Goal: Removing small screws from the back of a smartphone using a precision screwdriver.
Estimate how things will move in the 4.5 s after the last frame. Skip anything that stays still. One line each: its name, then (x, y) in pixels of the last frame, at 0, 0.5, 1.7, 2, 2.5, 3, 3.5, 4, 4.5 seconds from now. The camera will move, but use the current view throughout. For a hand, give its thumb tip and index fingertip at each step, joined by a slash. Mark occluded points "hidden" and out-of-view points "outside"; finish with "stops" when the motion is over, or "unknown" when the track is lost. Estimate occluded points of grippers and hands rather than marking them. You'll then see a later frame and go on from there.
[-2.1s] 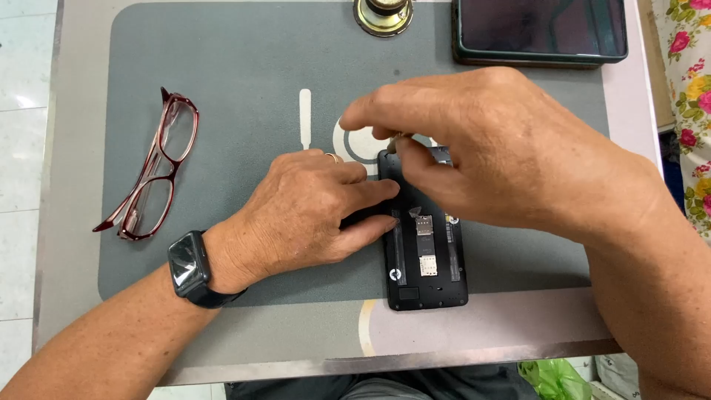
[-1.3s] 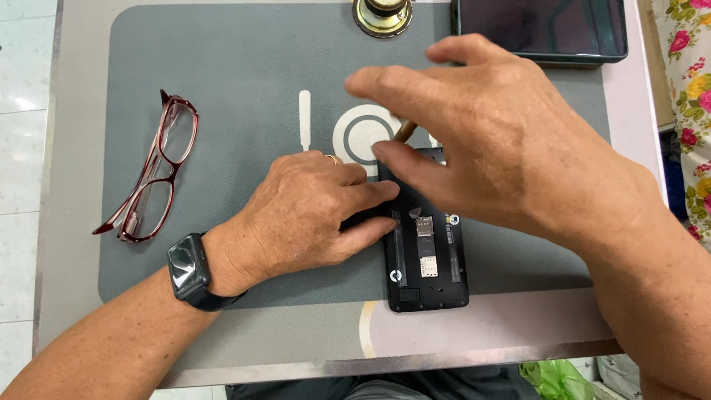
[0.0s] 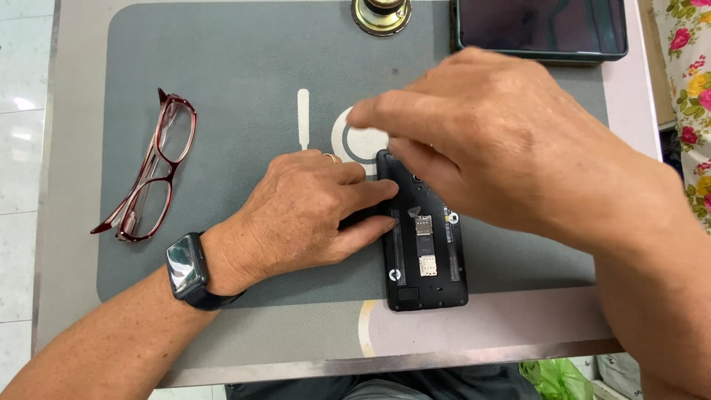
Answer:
right hand: (407, 120)/(361, 118) (414, 130)/(352, 115) (402, 112)/(365, 111) (402, 105)/(360, 95) (400, 124)/(361, 116) (386, 129)/(398, 112) (409, 129)/(358, 137) (406, 143)/(356, 146) (389, 133)/(374, 110)

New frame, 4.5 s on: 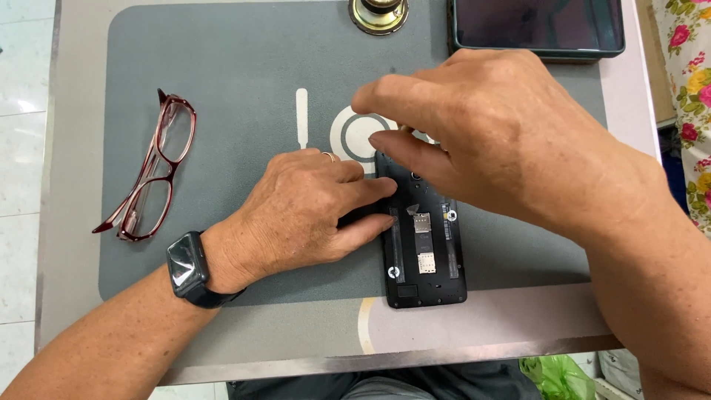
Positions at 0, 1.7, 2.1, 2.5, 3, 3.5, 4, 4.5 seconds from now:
brass precision screwdriver: (407, 129) hidden hidden (409, 125) (416, 127) (421, 122) (427, 116) (415, 129)
right hand: (385, 131)/(370, 109) (392, 120)/(370, 82) (392, 127)/(377, 93) (393, 124)/(354, 81) (387, 123)/(363, 85) (408, 117)/(370, 77) (402, 114)/(373, 77) (415, 127)/(359, 87)

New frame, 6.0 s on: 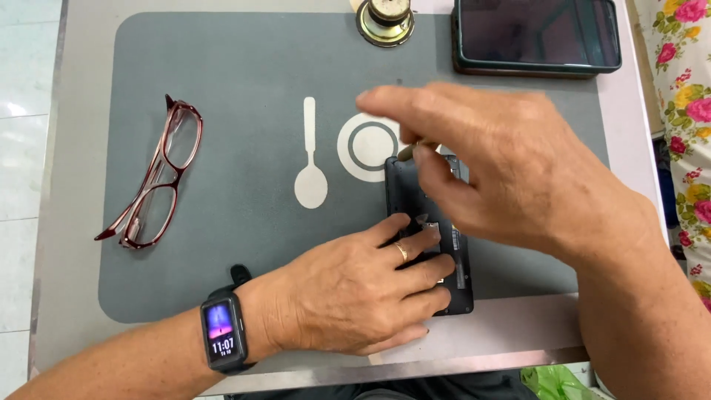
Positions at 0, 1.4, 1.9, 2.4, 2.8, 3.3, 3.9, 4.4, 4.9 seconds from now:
brass precision screwdriver: (425, 144) (435, 130) (430, 135) (426, 139) (432, 132) (429, 135) (429, 133) (428, 137) (427, 140)
right hand: (441, 140)/(368, 100) (416, 121)/(386, 88) (435, 127)/(377, 96) (447, 146)/(374, 101) (432, 133)/(382, 91) (427, 131)/(381, 92) (428, 130)/(381, 93) (430, 129)/(384, 98) (432, 131)/(382, 103)

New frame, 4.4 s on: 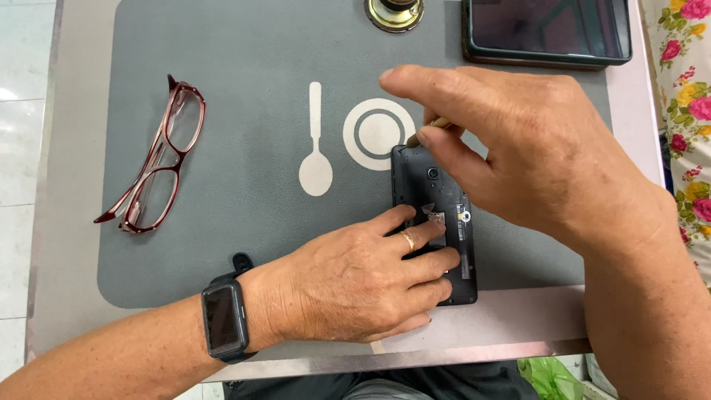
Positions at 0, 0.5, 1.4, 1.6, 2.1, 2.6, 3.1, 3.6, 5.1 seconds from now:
right hand: (440, 115)/(395, 81) (442, 117)/(393, 86) (431, 113)/(403, 88) (446, 117)/(395, 86) (427, 113)/(399, 86) (440, 117)/(391, 85) (430, 122)/(389, 87) (431, 124)/(392, 89) (427, 112)/(408, 75)

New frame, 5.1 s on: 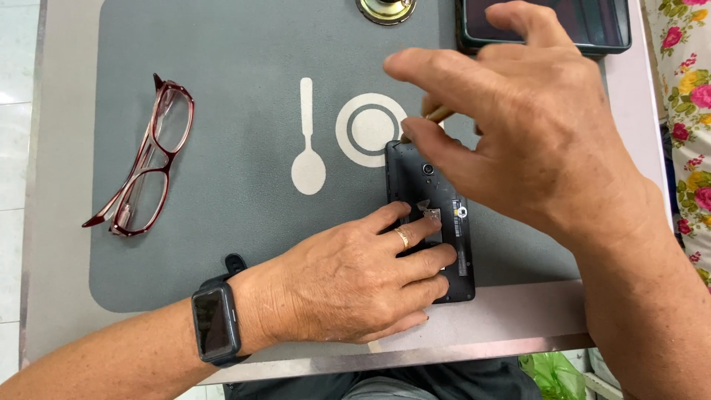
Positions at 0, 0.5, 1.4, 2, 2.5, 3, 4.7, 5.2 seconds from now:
brass precision screwdriver: (439, 114) (439, 112) (428, 122) (433, 118) (432, 121) (433, 117) (443, 114) (424, 113)
left hand: (428, 313)/(432, 281) (428, 315)/(432, 282) (427, 314)/(433, 281) (429, 312)/(433, 281) (428, 312)/(432, 280) (428, 311)/(431, 282) (506, 383)/(495, 389) (428, 353)/(404, 380)
right hand: (418, 106)/(397, 67) (423, 120)/(394, 78) (429, 119)/(379, 79) (416, 109)/(393, 84) (427, 119)/(381, 86) (416, 111)/(386, 84) (432, 110)/(393, 71) (420, 105)/(379, 68)

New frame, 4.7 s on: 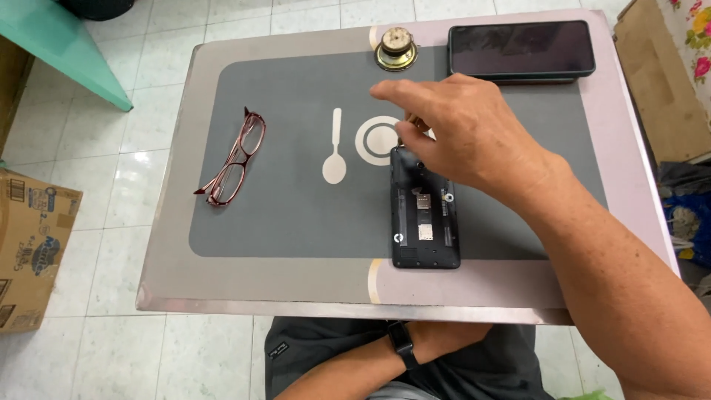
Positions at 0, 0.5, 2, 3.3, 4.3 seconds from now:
left hand: (520, 387)/(509, 394) (410, 300)/(390, 318) (374, 228)/(377, 215) stops

